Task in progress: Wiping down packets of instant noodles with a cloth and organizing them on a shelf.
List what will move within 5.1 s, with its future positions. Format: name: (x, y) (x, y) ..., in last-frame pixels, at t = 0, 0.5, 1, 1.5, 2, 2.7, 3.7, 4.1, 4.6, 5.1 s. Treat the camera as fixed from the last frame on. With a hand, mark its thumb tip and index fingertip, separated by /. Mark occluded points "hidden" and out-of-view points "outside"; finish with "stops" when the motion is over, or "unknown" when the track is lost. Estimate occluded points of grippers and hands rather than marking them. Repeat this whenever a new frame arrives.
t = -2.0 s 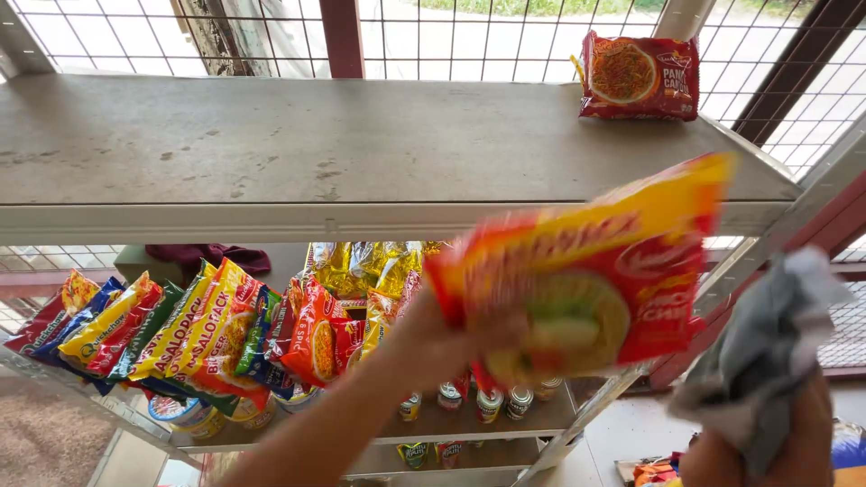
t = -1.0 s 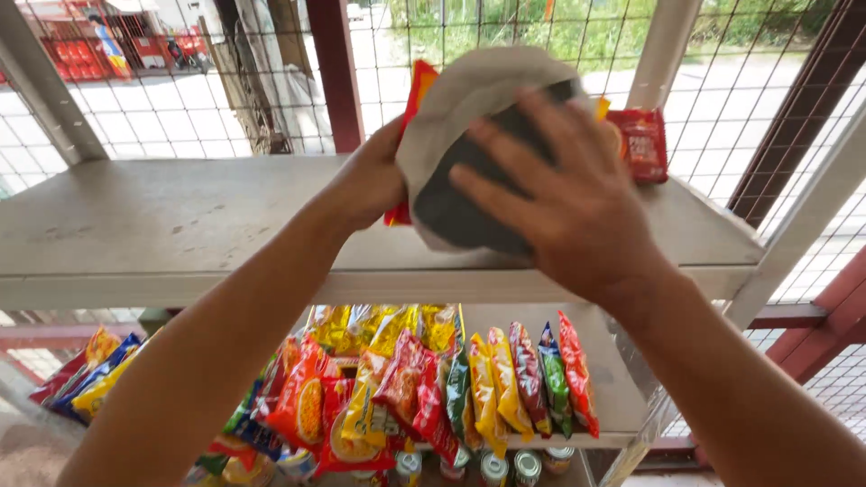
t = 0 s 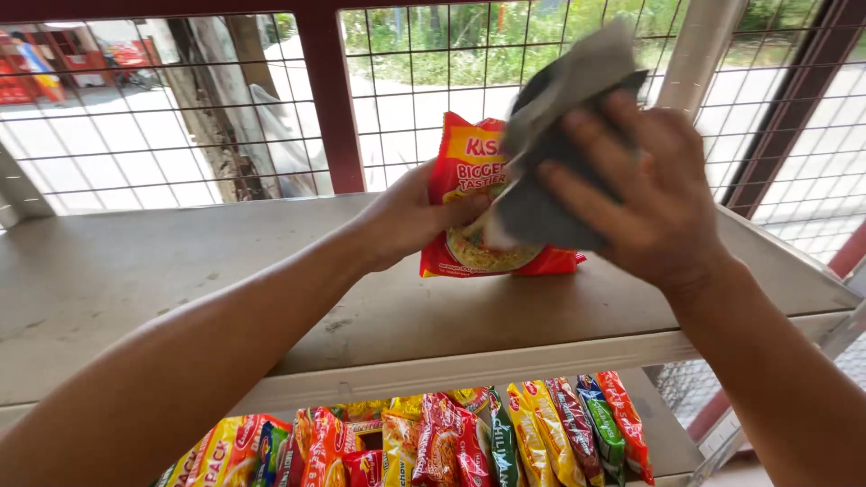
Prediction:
red and yellow Kasalo Pack noodle packet: (490, 200) (486, 205) (454, 206) (494, 198) (515, 200) (508, 199) (496, 198) (441, 186) (452, 195) (514, 194)
grey and white cleaning cloth: (568, 142) (569, 141) (542, 173) (591, 178) (638, 188) (619, 177) (588, 216) (529, 189) (548, 180) (651, 153)
left hand: (476, 215)/(487, 188) (474, 244)/(487, 192) (472, 248)/(488, 206) (482, 253)/(497, 217) (480, 251)/(491, 215) (471, 251)/(490, 213) (470, 247)/(499, 215) (459, 248)/(490, 220) (466, 236)/(489, 217) (474, 242)/(495, 211)
right hand: (558, 177)/(551, 161) (565, 180)/(556, 140) (572, 238)/(536, 177) (637, 201)/(617, 145) (689, 215)/(673, 162) (676, 189)/(682, 148) (580, 244)/(554, 229) (524, 240)/(494, 215) (560, 212)/(550, 170) (707, 195)/(674, 108)

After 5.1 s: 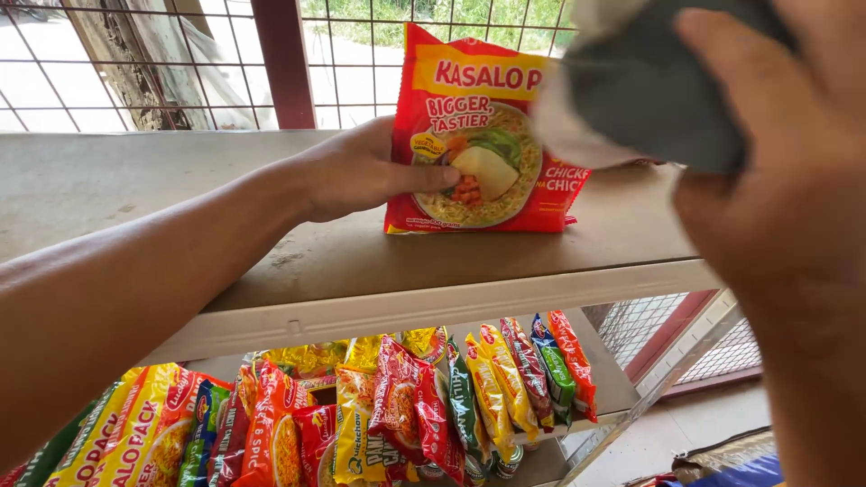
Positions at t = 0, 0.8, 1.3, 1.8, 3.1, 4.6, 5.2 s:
red and yellow Kasalo Pack noodle packet: (494, 135) (519, 158) (482, 182) (488, 137) (464, 92) (496, 106) (474, 111)
grey and white cleaning cloth: (656, 81) (506, 113) (468, 101) (589, 87) (526, 150) (739, 137) (619, 110)
left hand: (448, 186)/(471, 157) (412, 188)/(450, 165) (443, 190)/(468, 163) (446, 173)/(462, 153) (430, 144)/(452, 115) (437, 140)/(457, 119) (441, 147)/(457, 130)
right hand: (709, 134)/(693, 22) (497, 165)/(490, 147) (492, 135)/(491, 97) (612, 115)/(603, 64) (553, 197)/(533, 170) (707, 143)/(712, 119) (621, 123)/(640, 57)

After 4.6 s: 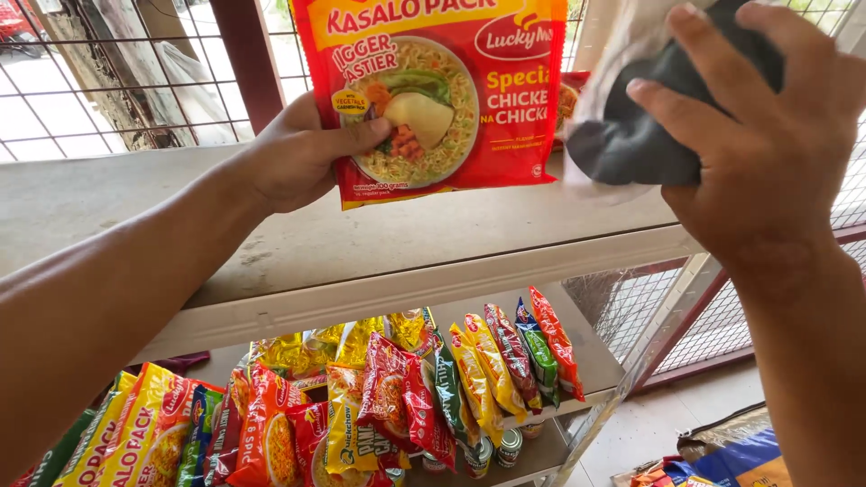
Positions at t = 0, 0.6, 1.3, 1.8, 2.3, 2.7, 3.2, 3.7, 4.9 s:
red and yellow Kasalo Pack noodle packet: (436, 92) (417, 100) (471, 126) (423, 127) (438, 123) (460, 130) (421, 132) (436, 142) (426, 133)
grey and white cleaning cloth: (663, 101) (533, 83) (411, 134) (498, 75) (587, 76) (435, 152) (469, 130) (558, 85) (553, 74)
left hand: (380, 129)/(402, 109) (387, 137)/(405, 120) (372, 169)/(405, 150) (376, 124)/(404, 127) (367, 97)/(403, 118) (363, 111)/(397, 124) (377, 109)/(415, 123) (378, 114)/(411, 134) (379, 183)/(403, 142)
right hand: (635, 110)/(636, 87) (538, 95)/(542, 29) (412, 165)/(404, 145) (497, 99)/(491, 67) (561, 107)/(558, 92) (454, 195)/(456, 193) (455, 162)/(451, 151) (527, 125)/(538, 99) (570, 115)/(557, 33)

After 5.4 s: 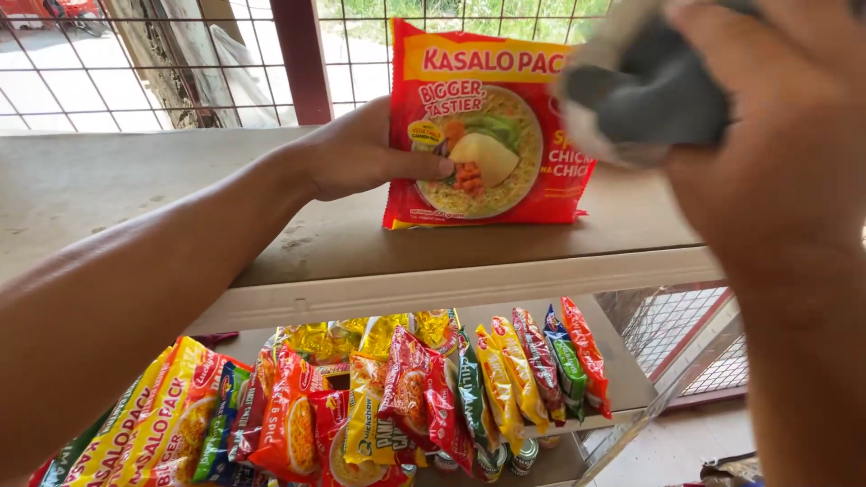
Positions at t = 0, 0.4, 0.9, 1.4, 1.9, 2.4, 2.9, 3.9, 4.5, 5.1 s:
red and yellow Kasalo Pack noodle packet: (498, 129) (492, 132) (472, 126) (483, 118) (413, 128) (422, 138) (419, 141) (426, 134) (485, 123) (488, 121)
grey and white cleaning cloth: (649, 84) (609, 139) (537, 154) (506, 160) (506, 135) (520, 140) (494, 132) (496, 152) (506, 191) (492, 188)
left hand: (442, 175)/(464, 136) (443, 176)/(466, 137) (436, 173)/(458, 137) (414, 179)/(453, 141) (420, 178)/(449, 141) (427, 182)/(452, 142) (425, 183)/(457, 145) (421, 177)/(453, 150) (431, 182)/(464, 141) (431, 178)/(461, 148)
right hand: (636, 98)/(664, 19) (620, 158)/(605, 136) (545, 180)/(544, 173) (511, 195)/(508, 181) (507, 173)/(514, 177) (531, 190)/(509, 153) (558, 121)/(524, 79) (489, 165)/(498, 151) (521, 228)/(517, 213) (492, 218)/(481, 197)

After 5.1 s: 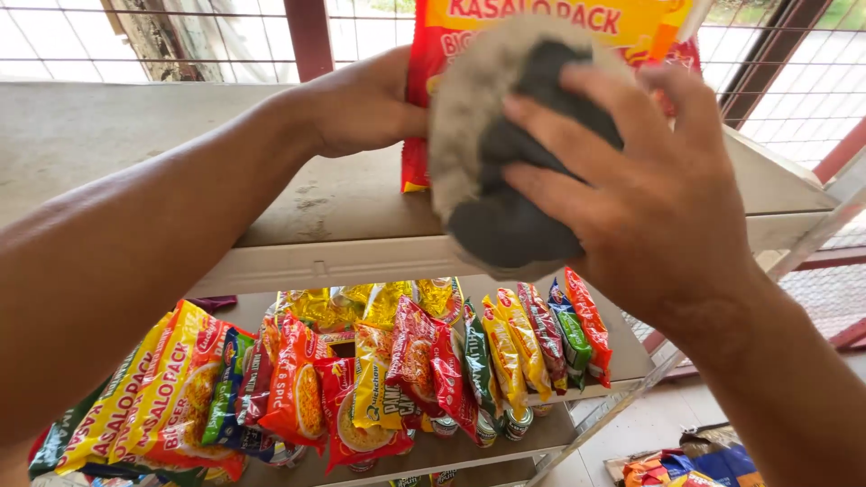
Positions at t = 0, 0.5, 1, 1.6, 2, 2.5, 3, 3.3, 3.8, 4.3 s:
red and yellow Kasalo Pack noodle packet: (521, 74) (480, 77) (452, 67) (530, 91) (523, 95) (526, 94) (523, 55) (521, 48) (512, 71) (512, 76)
grey and white cleaning cloth: (528, 146) (547, 104) (521, 101) (510, 98) (685, 20) (742, 55) (757, 97) (661, 121) (715, 55) (647, 70)
left hand: (454, 136)/(488, 105) (445, 135)/(471, 99) (432, 135)/(473, 95) (443, 142)/(479, 107) (456, 138)/(479, 95) (459, 134)/(480, 98) (455, 103)/(474, 71) (456, 97)/(479, 61) (459, 106)/(481, 77) (459, 114)/(480, 81)
right hand: (525, 179)/(516, 156) (544, 151)/(537, 113) (507, 153)/(506, 116) (513, 142)/(493, 109) (688, 73)/outside (748, 102)/(759, 62) (737, 140)/(751, 117) (631, 164)/(641, 162) (696, 87)/(696, 63) (660, 92)/(667, 38)

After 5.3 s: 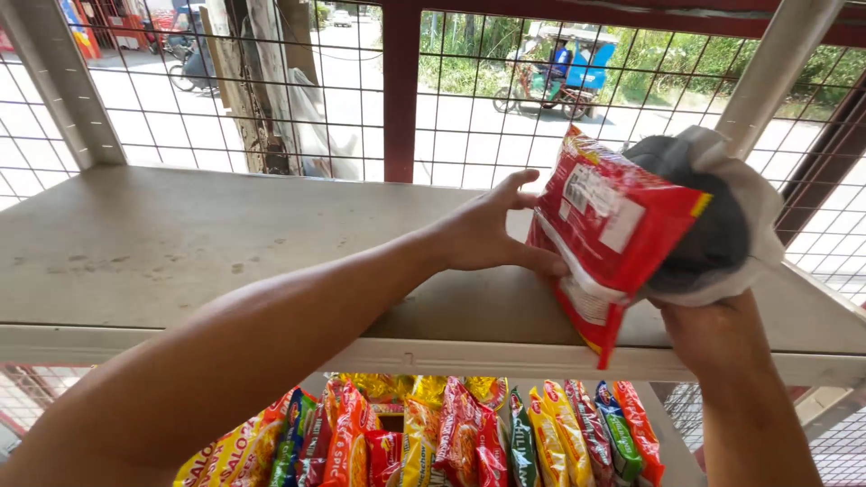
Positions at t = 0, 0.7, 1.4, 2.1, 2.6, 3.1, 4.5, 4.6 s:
red and yellow Kasalo Pack noodle packet: (612, 241) (613, 200) (671, 211) (620, 227) (549, 228) (590, 231) (592, 201) (591, 200)
grey and white cleaning cloth: (710, 216) (783, 214) (565, 224) (609, 245) (646, 226) (706, 208) (714, 286) (765, 272)
left hand: (562, 274)/(537, 179) (571, 234)/(555, 173) (567, 250)/(594, 185) (540, 265)/(559, 238) (551, 266)/(570, 230) (564, 251)/(575, 223) (550, 213)/(558, 184) (551, 213)/(558, 182)
right hand: (678, 261)/(697, 217) (711, 253)/(735, 223) (576, 276)/(542, 221) (630, 272)/(601, 240) (647, 264)/(629, 221) (717, 237)/(707, 187) (733, 320)/(714, 294) (751, 297)/(763, 267)

